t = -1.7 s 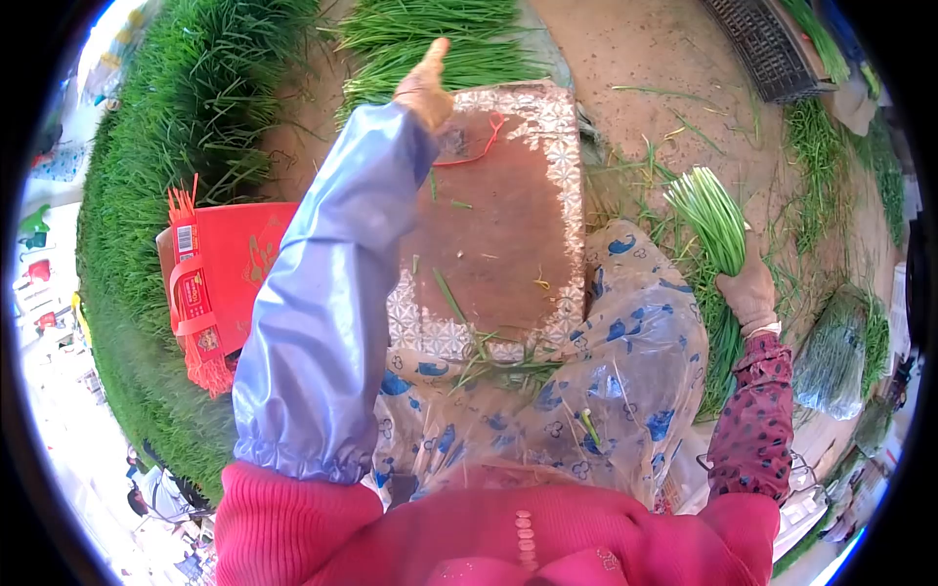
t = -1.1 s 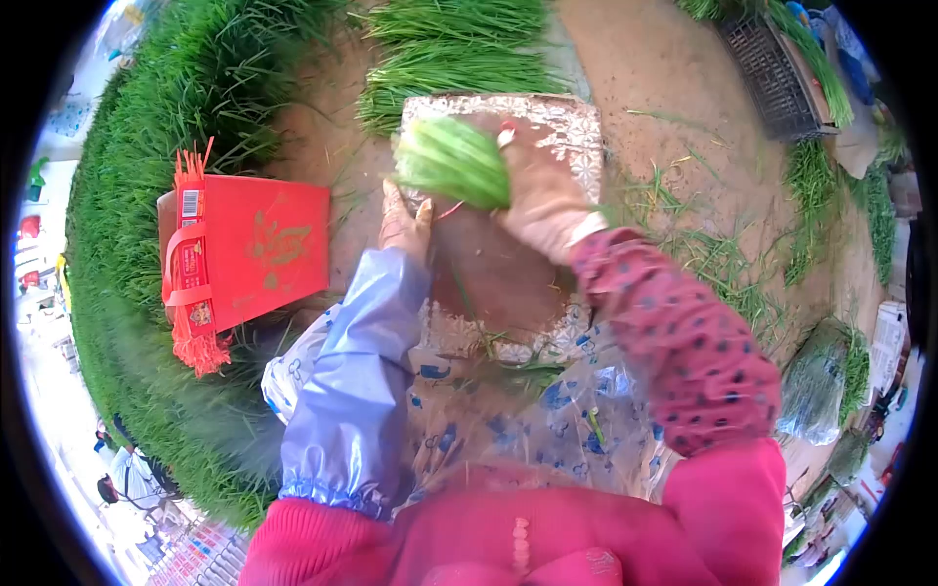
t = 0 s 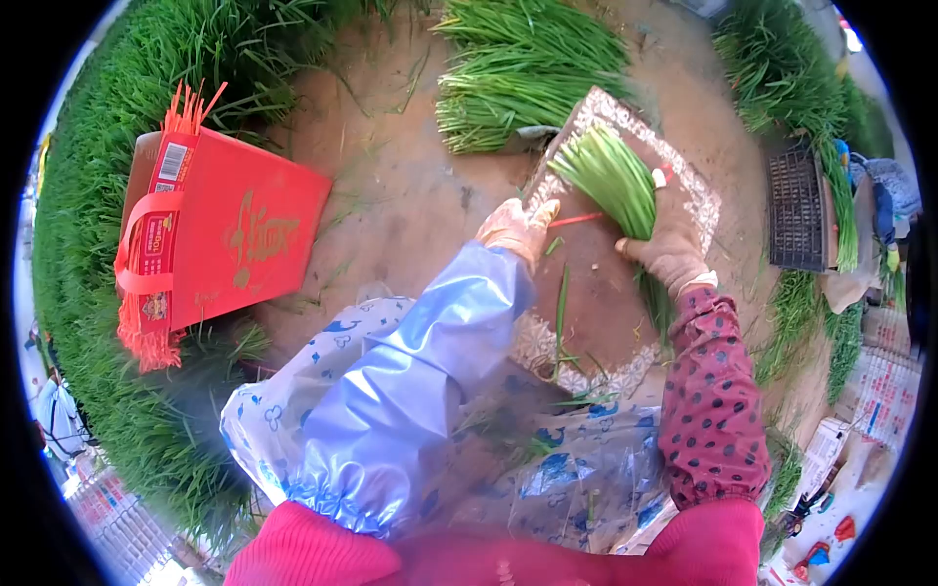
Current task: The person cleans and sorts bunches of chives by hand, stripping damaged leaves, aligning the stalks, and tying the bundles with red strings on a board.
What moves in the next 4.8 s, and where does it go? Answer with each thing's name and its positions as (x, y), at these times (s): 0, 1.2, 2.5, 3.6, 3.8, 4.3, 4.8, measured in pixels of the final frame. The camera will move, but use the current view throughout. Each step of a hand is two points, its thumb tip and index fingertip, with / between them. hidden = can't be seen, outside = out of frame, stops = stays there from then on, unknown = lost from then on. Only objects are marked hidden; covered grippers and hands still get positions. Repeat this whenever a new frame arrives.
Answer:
bunch of chives: (630, 202) hidden hidden (648, 218) stops
bunch of chives: hidden hidden (493, 66) (489, 87) (494, 81) (505, 41) (523, 31)
red tying string: (575, 220) (484, 219) stops
left hand: (555, 207)/(516, 214) (455, 130)/(462, 156) (451, 128)/(428, 127) (431, 71)/(455, 76) (432, 82)/(449, 87) (499, 121)/(494, 97) (495, 150)/(492, 113)
right hand: (626, 247)/(664, 178) (474, 77)/(474, 67) (474, 72)/(478, 56) (476, 99)/(466, 81) (477, 89)/(479, 76) (485, 17)/(482, 9) outside

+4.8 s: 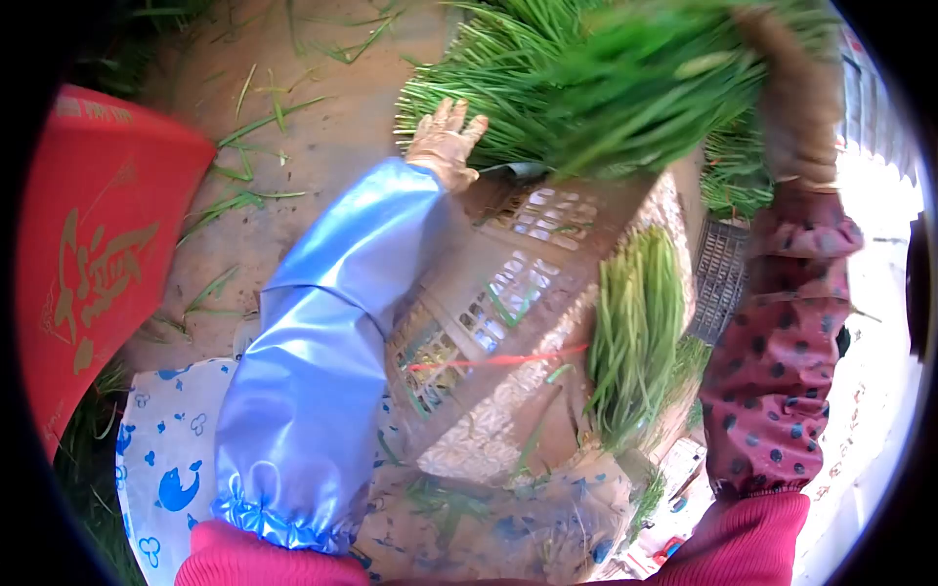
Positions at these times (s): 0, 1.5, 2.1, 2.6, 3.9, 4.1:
bunch of chives: (667, 81) outside (700, 553) (709, 566) outside outside
left hand: (467, 168)/(481, 115) outside (638, 557)/(669, 541) (665, 584)/(708, 553) outside outside
right hand: (701, 32)/(692, 9) outside/(683, 551) outside/(687, 558) outside/(719, 567) outside outside

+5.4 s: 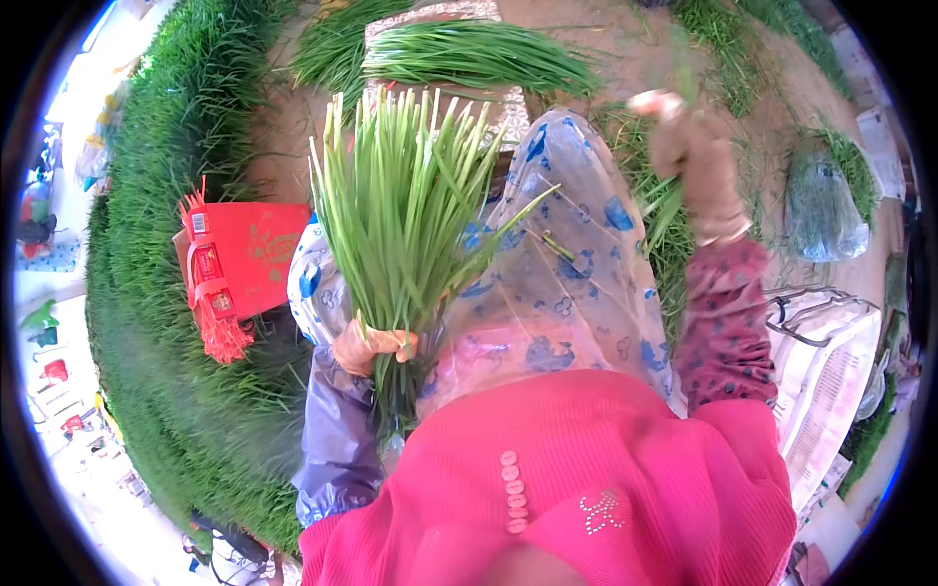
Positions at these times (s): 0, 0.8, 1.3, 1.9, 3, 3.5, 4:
bunch of chives: (396, 249) (446, 259) (458, 274) (414, 251) (379, 235) (409, 239) (408, 248)
left hand: (400, 347)/(413, 324) (435, 353)/(444, 314) (426, 370)/(436, 340) (363, 311)/(373, 249) (322, 282)/(324, 243) (334, 283)/(361, 254) (334, 284)/(363, 259)
right hand: (662, 115)/(645, 109) (588, 120)/(571, 46) (563, 76)/(552, 64) (443, 138)/(428, 141) (549, 218)/(537, 196) (482, 155)/(479, 144) (465, 173)/(460, 176)

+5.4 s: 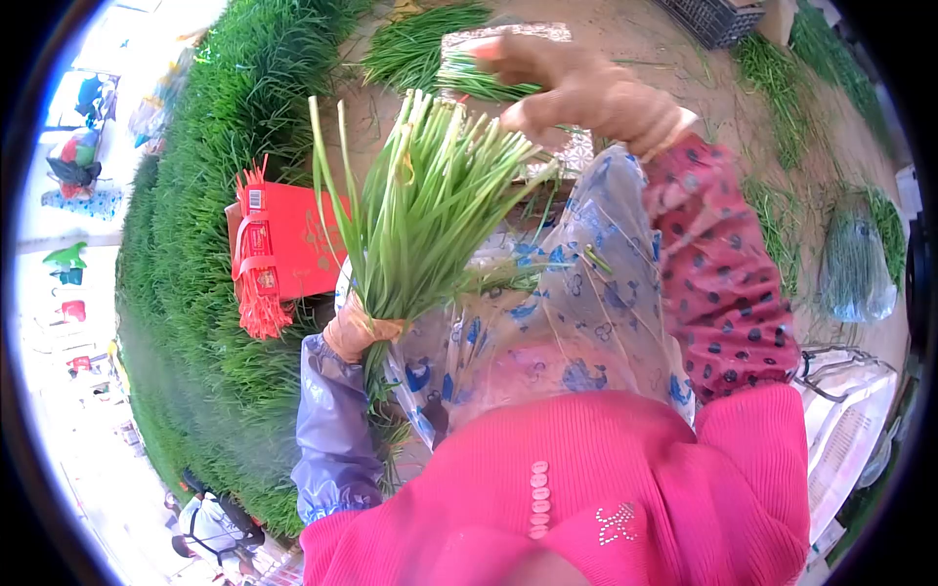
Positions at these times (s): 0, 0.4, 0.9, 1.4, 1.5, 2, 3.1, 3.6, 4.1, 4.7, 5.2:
bunch of chives: (410, 234) (410, 236) (416, 253) (396, 255) (396, 253) (396, 262) (378, 263) (357, 281) (377, 291) (386, 289) (488, 279)
left hand: (411, 321)/(412, 288) (416, 334)/(414, 310) (417, 349)/(422, 328) (406, 346)/(416, 326) (407, 347)/(416, 327) (404, 349)/(411, 337) (386, 340)/(405, 287) (376, 349)/(394, 301) (387, 359)/(412, 320) (388, 377)/(429, 332) (460, 356)/(439, 300)
right hand: (515, 116)/(484, 63) (485, 62)/(479, 68) (490, 60)/(494, 72) (556, 122)/(546, 110) (519, 132)/(506, 118) (508, 150)/(488, 139) (575, 187)/(565, 149) (456, 315)/(423, 273) (418, 203)/(393, 199) (514, 185)/(511, 206) (487, 178)/(452, 191)

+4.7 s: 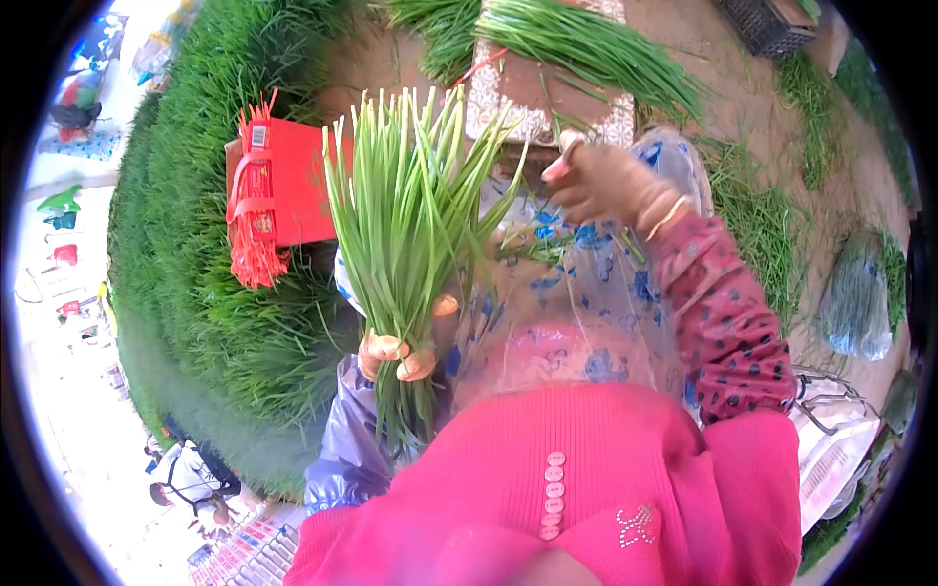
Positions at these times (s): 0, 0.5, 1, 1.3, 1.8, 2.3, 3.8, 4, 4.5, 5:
bunch of chives: (403, 249) (516, 250) (536, 280) (552, 286) (530, 299) (545, 287) (548, 286) (545, 289) (533, 286) (547, 278)
left hand: (397, 350)/(446, 301) (475, 330)/(460, 266) (375, 383)/(379, 239) (505, 366)/(529, 246) (543, 336)/(545, 267) (530, 355)/(537, 282) (529, 365)/(543, 292) (522, 367)/(536, 288) (498, 368)/(539, 301) (513, 343)/(527, 265)
right hand: (560, 152)/(552, 174) (533, 139)/(492, 147) (566, 146)/(496, 164) (578, 151)/(508, 183) (554, 247)/(538, 223) (799, 137)/(787, 114) (807, 158)/(812, 143) (779, 246)/(784, 224) (588, 326)/(565, 153) (550, 276)/(534, 212)

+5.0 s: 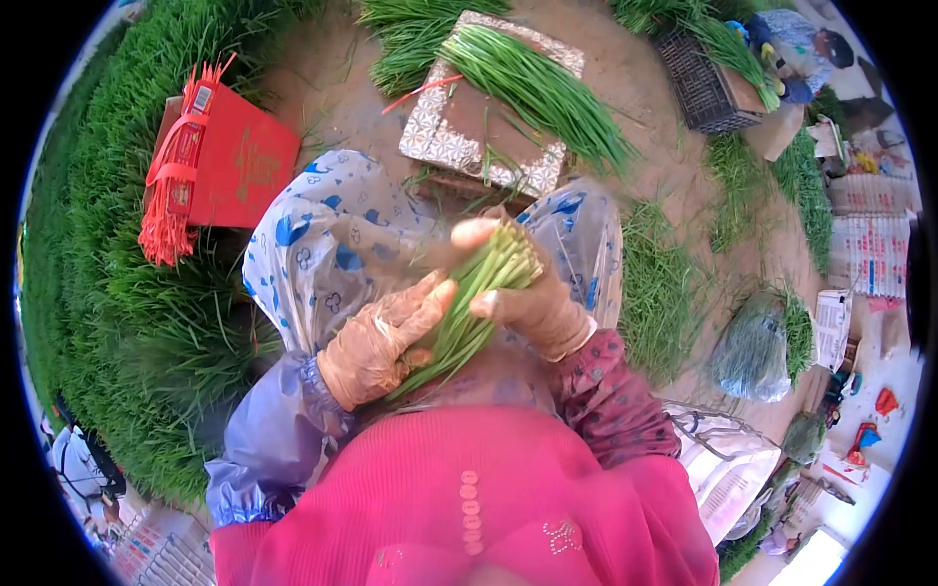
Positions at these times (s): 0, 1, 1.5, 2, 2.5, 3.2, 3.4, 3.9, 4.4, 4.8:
bunch of chives: (469, 300) (529, 23) (437, 177) (427, 197) (424, 221) (434, 242) (413, 209) (340, 174) (294, 102) (489, 60)
left hand: (423, 361)/(450, 286) (627, 169)/outside (451, 198)/(502, 100) (451, 183)/(481, 155) (431, 240)/(490, 169) (446, 180)/(450, 134) (418, 180)/(426, 137) (288, 115)/(315, 73) (301, 83)/(308, 38) (523, 66)/(527, 63)
right hand: (476, 299)/(468, 237) outside (315, 93)/outside (346, 74)/outside (352, 77)/(348, 62) (382, 109)/(378, 82) outside (556, 137)/(557, 87) (323, 165)/(330, 51) (537, 104)/(514, 46)

